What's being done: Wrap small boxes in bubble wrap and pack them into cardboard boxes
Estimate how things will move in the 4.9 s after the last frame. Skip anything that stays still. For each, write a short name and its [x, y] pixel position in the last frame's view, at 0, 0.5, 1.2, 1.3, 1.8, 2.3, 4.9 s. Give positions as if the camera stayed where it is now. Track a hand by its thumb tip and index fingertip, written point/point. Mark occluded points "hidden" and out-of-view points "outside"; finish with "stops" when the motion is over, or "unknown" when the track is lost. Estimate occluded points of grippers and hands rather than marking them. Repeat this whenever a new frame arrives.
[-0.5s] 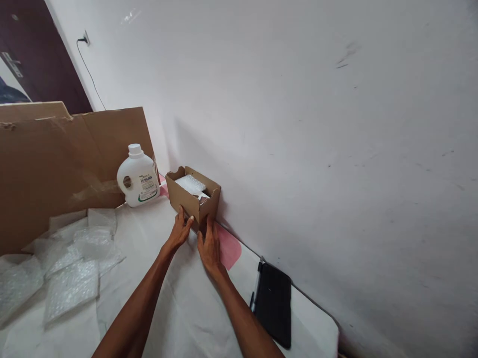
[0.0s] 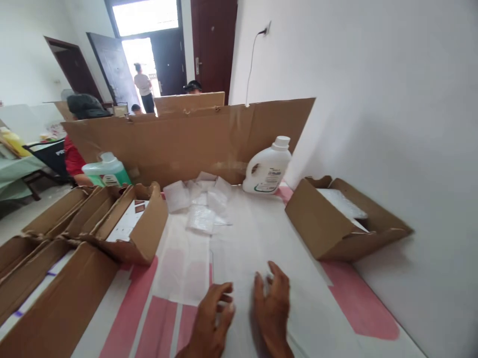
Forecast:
open cardboard box with white printed carton: [131, 225] [132, 221] [162, 262] [168, 269] [169, 277] [172, 280] [165, 291]
clear bubble wrap sheet: [201, 219] [201, 219] [221, 198] [230, 218] [227, 219] [227, 219] outside
left hand: [236, 307]/[237, 289] [141, 234]/[145, 233] unknown
right hand: [261, 275]/[270, 261] [173, 256]/[166, 245] [241, 209]/[234, 215] [257, 216]/[248, 220] [232, 245]/[237, 222] [267, 234]/[264, 234] outside

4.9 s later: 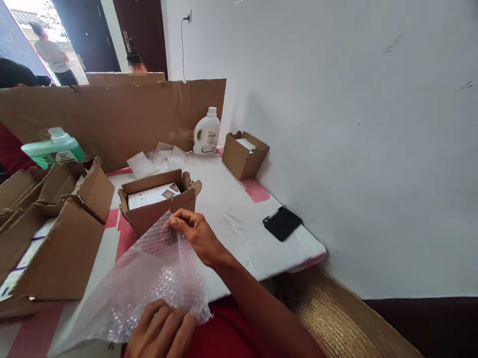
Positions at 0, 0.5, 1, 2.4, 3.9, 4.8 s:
clear bubble wrap sheet: [146, 286] [185, 269] [184, 269] [184, 274] [180, 267] [180, 261]
right hand: [170, 220]/[171, 231] [209, 214]/[211, 223] [201, 230]/[202, 223] [237, 303]/[222, 255] [236, 252]/[238, 260] [173, 294]/[174, 266]

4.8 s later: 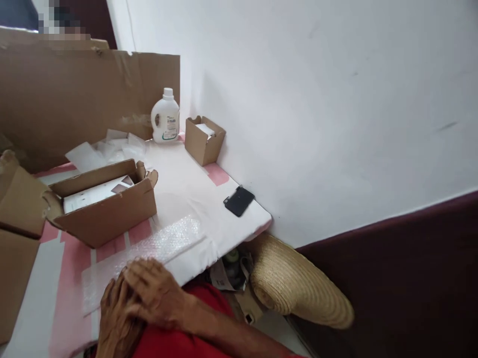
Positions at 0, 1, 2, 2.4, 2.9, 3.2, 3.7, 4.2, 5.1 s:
clear bubble wrap sheet: [146, 259] [147, 258] [156, 267] [169, 248] [169, 247] [169, 248] [169, 248] [173, 250] [172, 252]
left hand: [142, 300]/[148, 276] [112, 304]/[114, 290] [128, 297]/[138, 272] [152, 269]/[155, 253] [159, 267]/[154, 249] [158, 268]/[153, 247] [153, 285]/[168, 274] [166, 253]/[172, 244] [181, 270]/[181, 246]
right hand: [134, 297]/[133, 267] [190, 255]/[192, 229] [164, 290]/[158, 291] [177, 269]/[180, 282] [179, 268]/[181, 255] [179, 268]/[183, 250] [185, 265]/[175, 250] [186, 262]/[183, 262] [171, 255]/[172, 233]

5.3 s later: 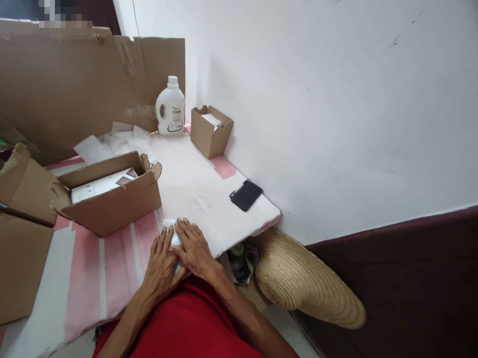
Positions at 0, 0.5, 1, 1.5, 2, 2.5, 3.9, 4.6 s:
open cardboard box with white printed carton: [109, 195] [109, 195] [109, 195] [100, 198] [108, 202] [97, 206] [241, 150] [239, 148]
clear bubble wrap sheet: [173, 242] [179, 245] [160, 166] [110, 191] [97, 187] [90, 190] [237, 136] [236, 137]
left hand: [185, 263]/[184, 240] [182, 265]/[176, 237] [123, 226]/[95, 206] [103, 221]/[100, 207] [108, 203]/[94, 197] [78, 229]/[74, 222] [221, 146]/[220, 145] [223, 162]/[216, 151]
right hand: [172, 246]/[173, 226] [177, 231]/[182, 228] [158, 158]/[163, 159] [117, 193]/[129, 191] [96, 183]/[103, 187] [123, 210]/[130, 193] [244, 168]/[247, 171] [237, 171]/[247, 169]

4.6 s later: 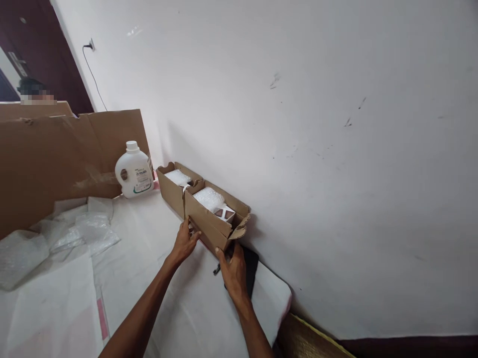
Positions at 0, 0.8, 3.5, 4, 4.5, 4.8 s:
clear bubble wrap sheet: [20, 259] [20, 259] [125, 210] outside outside outside
left hand: [200, 231]/[190, 216] [153, 320]/[154, 301] unknown
right hand: [220, 247]/[230, 236] [225, 266]/[235, 250] [126, 209]/[132, 216] outside unknown

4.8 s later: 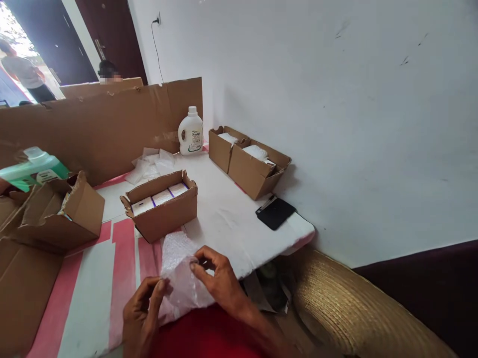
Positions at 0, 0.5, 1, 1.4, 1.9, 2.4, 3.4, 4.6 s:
left hand: [164, 283]/[165, 290] [171, 302]/[173, 321] [184, 308]/[190, 303] [162, 270]/[166, 268] [167, 274]/[157, 252] [161, 271]/[149, 252] [161, 322]/[150, 283] [136, 314]/[134, 315]
right hand: [192, 265]/[194, 268] [198, 228]/[198, 232] [168, 247]/[170, 245] [131, 306]/[141, 273] [198, 250]/[200, 227] [202, 237]/[208, 216] [219, 300]/[211, 256] [232, 254]/[236, 265]

